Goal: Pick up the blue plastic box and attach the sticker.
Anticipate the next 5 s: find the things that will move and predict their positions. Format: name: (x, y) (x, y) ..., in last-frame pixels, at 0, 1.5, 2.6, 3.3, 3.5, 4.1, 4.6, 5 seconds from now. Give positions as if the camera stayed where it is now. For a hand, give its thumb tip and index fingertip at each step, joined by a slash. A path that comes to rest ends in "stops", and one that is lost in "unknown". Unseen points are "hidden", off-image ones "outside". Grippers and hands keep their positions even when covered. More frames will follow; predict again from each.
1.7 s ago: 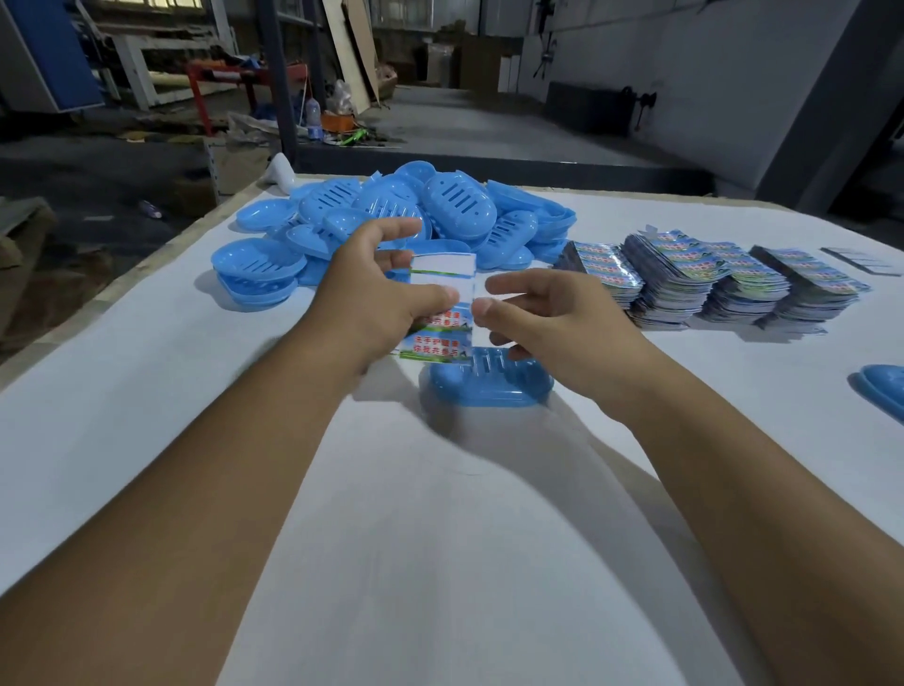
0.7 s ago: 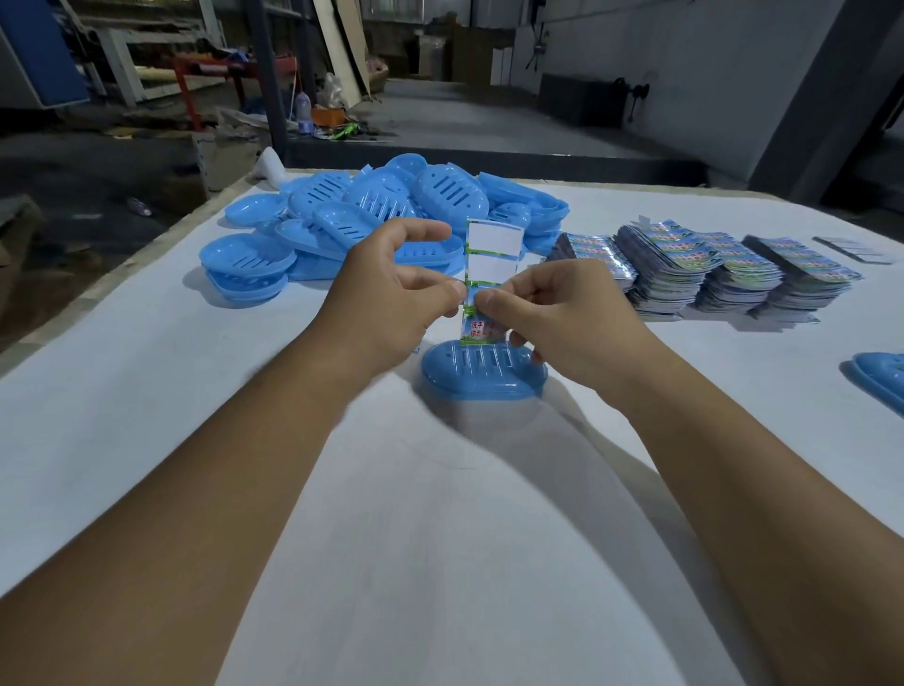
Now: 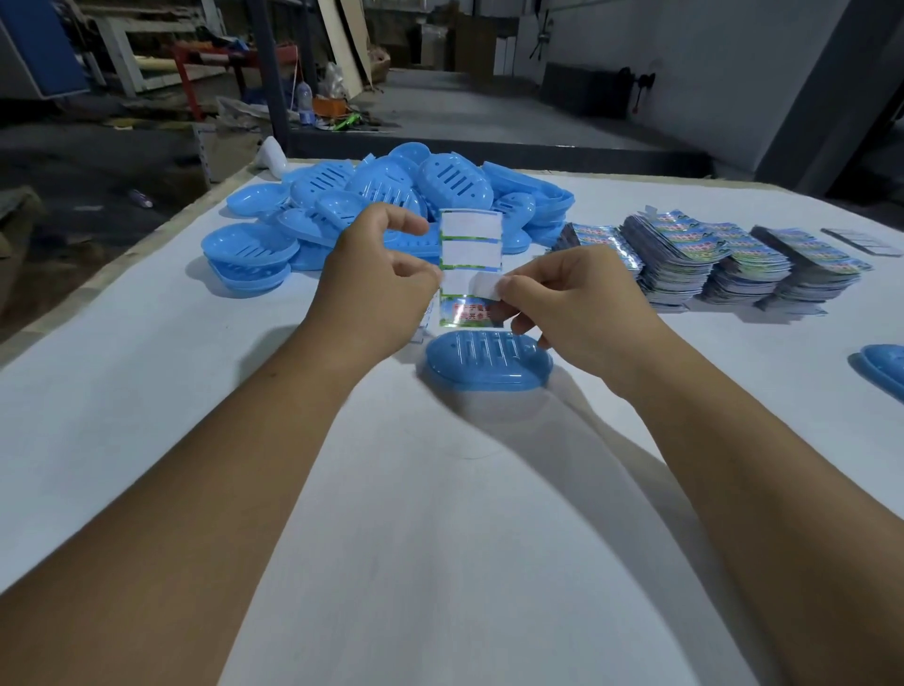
partly used sticker sheet: (469, 269) hidden (413, 304) stops
small colorful sticker: (480, 286) (492, 303) (487, 286) (494, 322) (488, 335) (487, 343) stops
left hand: (432, 267)/(426, 229) (484, 297)/(484, 313) (473, 270)/(464, 292) (479, 318)/(443, 331) (485, 322)/(444, 338) (473, 331)/(442, 349) (473, 331)/(447, 350) (478, 331)/(454, 348)
right hand: (494, 279)/(496, 312) (502, 300)/(498, 315) (501, 289)/(515, 319) (510, 305)/(530, 336) (494, 321)/(533, 348) (495, 337)/(535, 358) stops

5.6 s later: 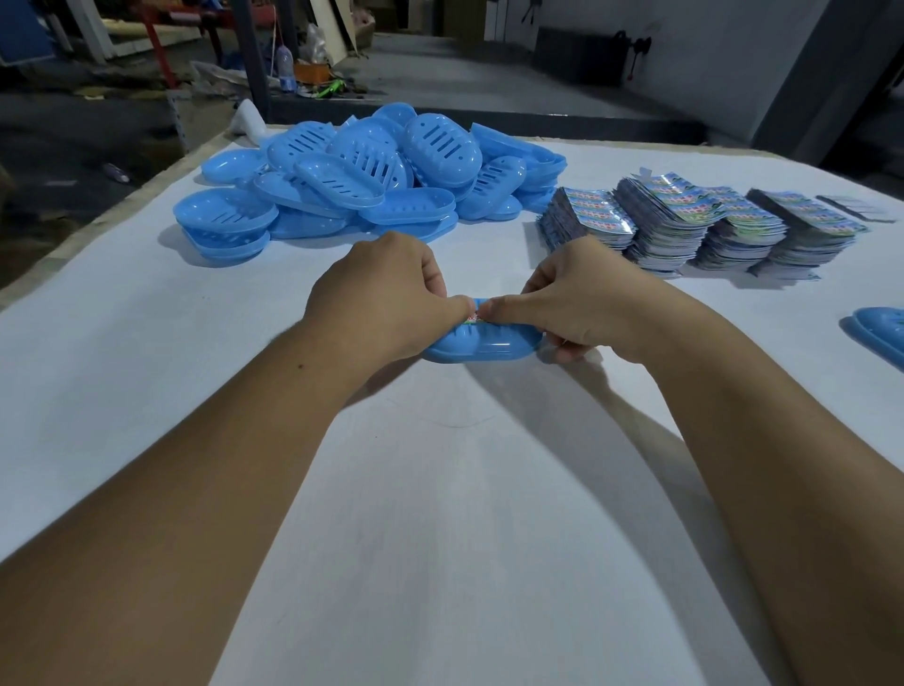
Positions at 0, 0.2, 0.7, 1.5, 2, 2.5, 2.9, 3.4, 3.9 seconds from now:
blue plastic soap box: (482, 337) (482, 337) (515, 301) outside (875, 326) stops
blue plastic soap box: (407, 206) (407, 206) (407, 206) (407, 206) (407, 206) (407, 206) (407, 206) (412, 206) (500, 309)
small colorful sticker: (476, 314) (480, 312) (525, 294) hidden hidden hidden hidden hidden hidden
left hand: (473, 300)/(433, 306) (469, 274)/(438, 281) (414, 243)/(401, 257) (379, 282)/(370, 293) (438, 286)/(399, 277) (406, 294)/(362, 257) (397, 296)/(363, 256) (395, 272)/(362, 215) (490, 351)/(487, 273)
right hand: (469, 309)/(524, 329) (484, 282)/(528, 304) (485, 325)/(514, 264) (867, 343)/outside (729, 302)/(745, 311) (456, 258)/(472, 270) (437, 226)/(438, 185) (449, 197)/(446, 183) (513, 265)/(499, 282)

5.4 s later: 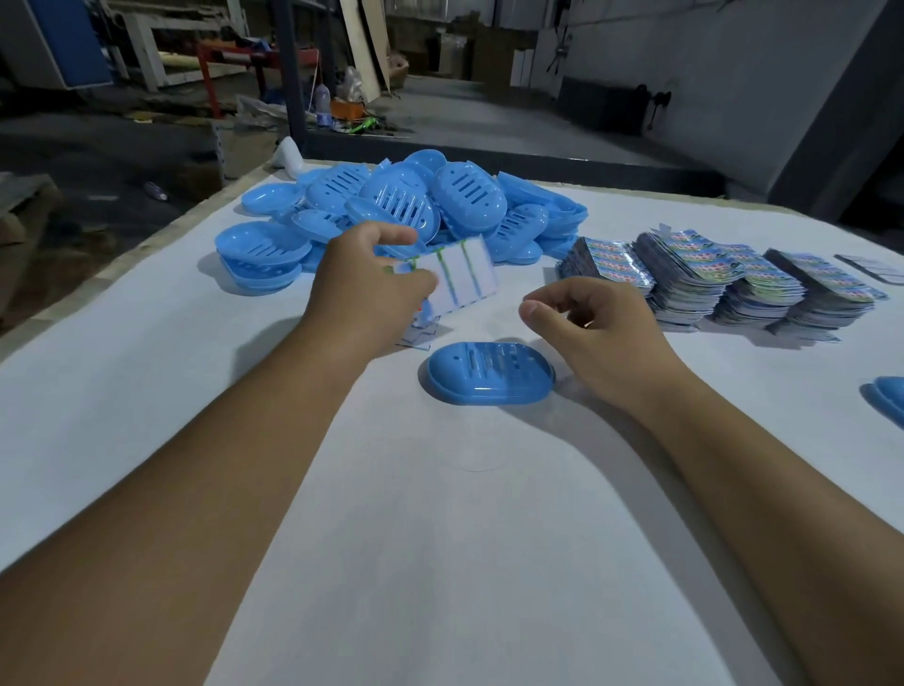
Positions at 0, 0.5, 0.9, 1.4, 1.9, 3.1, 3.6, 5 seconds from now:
partly used sticker sheet: (449, 279) (504, 256) (508, 256) (511, 265) (500, 270) (423, 316) (423, 316) hidden
small colorful sticker: hidden hidden hidden hidden (504, 307) (518, 300) (520, 296) (498, 348)
left hand: (428, 273)/(415, 230) (484, 277)/(491, 262) (473, 286)/(475, 255) (499, 290)/(490, 252) (497, 290)/(490, 254) (411, 296)/(397, 294) (516, 300)/(520, 307) (502, 341)/(464, 354)
right hand: (526, 304)/(526, 317) (505, 301)/(511, 330) (534, 281)/(524, 301) (523, 293)/(531, 307) (509, 300)/(506, 310) (535, 291)/(544, 310) (519, 293)/(528, 314) (502, 337)/(542, 359)

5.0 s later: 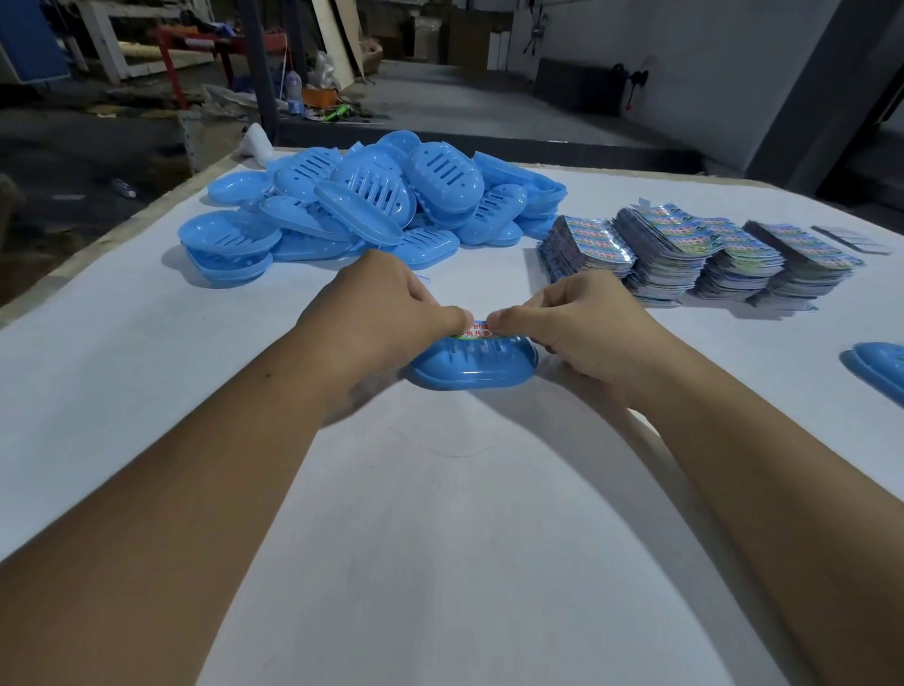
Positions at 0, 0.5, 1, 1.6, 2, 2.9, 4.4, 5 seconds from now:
blue plastic soap box: (473, 361) (473, 361) (473, 361) (473, 361) (473, 361) (801, 359) outside outside
small colorful sticker: (477, 331) (474, 339) (476, 341) (473, 343) (470, 342) (830, 356) outside outside
left hand: (481, 323)/(443, 338) (459, 329)/(437, 342) (459, 328)/(435, 346) (478, 329)/(425, 334) (474, 324)/(423, 336) (450, 273)/(422, 274) (454, 294)/(428, 312) (336, 235)/(357, 196)
right hand: (481, 319)/(523, 340) (482, 328)/(510, 349) (480, 332)/(510, 349) (473, 333)/(516, 350) (478, 323)/(516, 334) (749, 353)/(785, 329) (487, 311)/(495, 321) (474, 333)/(481, 337)

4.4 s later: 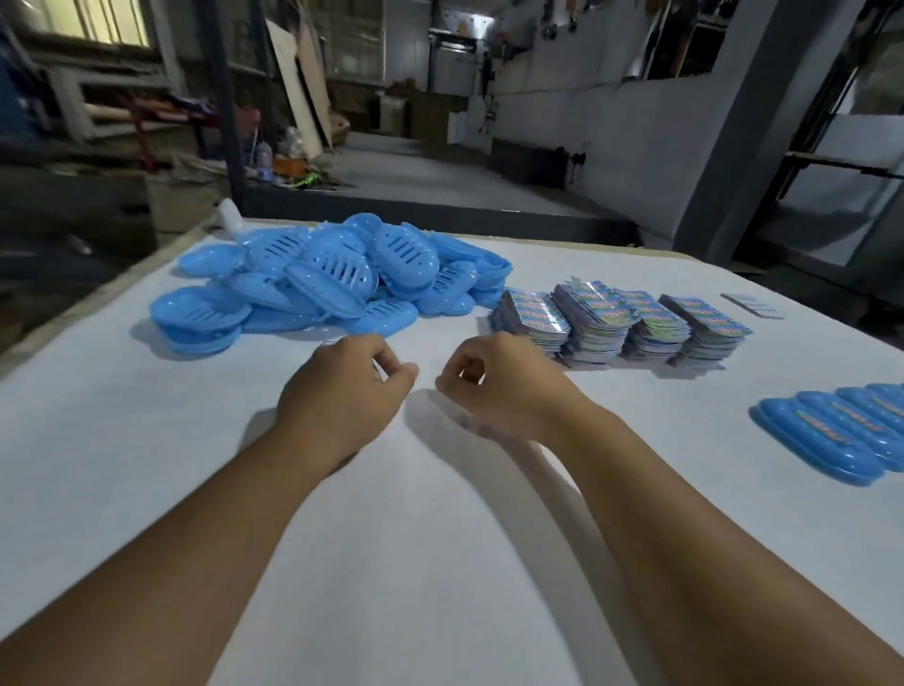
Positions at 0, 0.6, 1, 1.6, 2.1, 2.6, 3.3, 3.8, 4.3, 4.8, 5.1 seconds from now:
blue plastic soap box: (325, 289) (323, 294) (350, 287) (403, 391) (427, 406) (444, 424) stops
full sheet of colorful stickers: hidden hidden hidden hidden (535, 312) (532, 309) (442, 331) (431, 366) (442, 372) (451, 385) (447, 385)
left hand: (411, 364)/(387, 381) (303, 310)/(324, 275) (356, 292)/(362, 280) (405, 349)/(418, 343) (446, 430)/(446, 361) (462, 445)/(467, 385) (392, 302)/(402, 339) (393, 336)/(408, 354) (399, 327)/(413, 348) (422, 334)/(432, 350) (427, 337)/(433, 354)
right hand: (441, 379)/(448, 388) (429, 400)/(436, 402) (435, 376)/(431, 355) (422, 416)/(412, 336) (452, 408)/(454, 377) (549, 332)/(538, 328) (470, 343)/(471, 333) (451, 339)/(458, 330) (452, 337)/(465, 335) (443, 336)/(438, 347) (449, 338)/(427, 358)

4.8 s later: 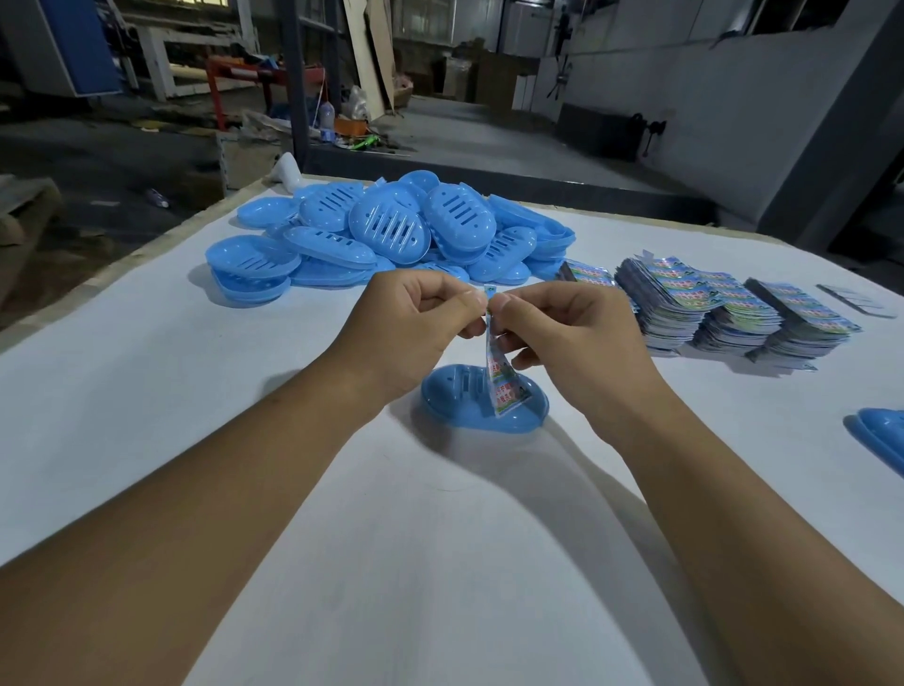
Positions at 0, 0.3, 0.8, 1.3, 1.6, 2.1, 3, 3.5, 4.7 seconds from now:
full sheet of colorful stickers: (501, 354) (498, 353) (496, 359) (494, 365) (496, 372) (465, 356) (349, 402) hidden hidden
small colorful sticker: hidden hidden hidden hidden (491, 313) (505, 302) (492, 328) (491, 324) (490, 367)
left hand: (474, 297)/(483, 315) (478, 301)/(484, 320) (481, 302)/(482, 328) (484, 308)/(480, 337) (466, 302)/(468, 335) (432, 302)/(427, 332) (457, 308)/(437, 323) (486, 327)/(487, 336) (482, 348)/(448, 372)
right hand: (496, 300)/(490, 313) (503, 303)/(478, 323) (501, 316)/(478, 334) (502, 329)/(482, 344) (498, 316)/(491, 336) (527, 305)/(530, 313) (510, 326)/(508, 347) (497, 324)/(496, 345) (493, 363)/(522, 388)

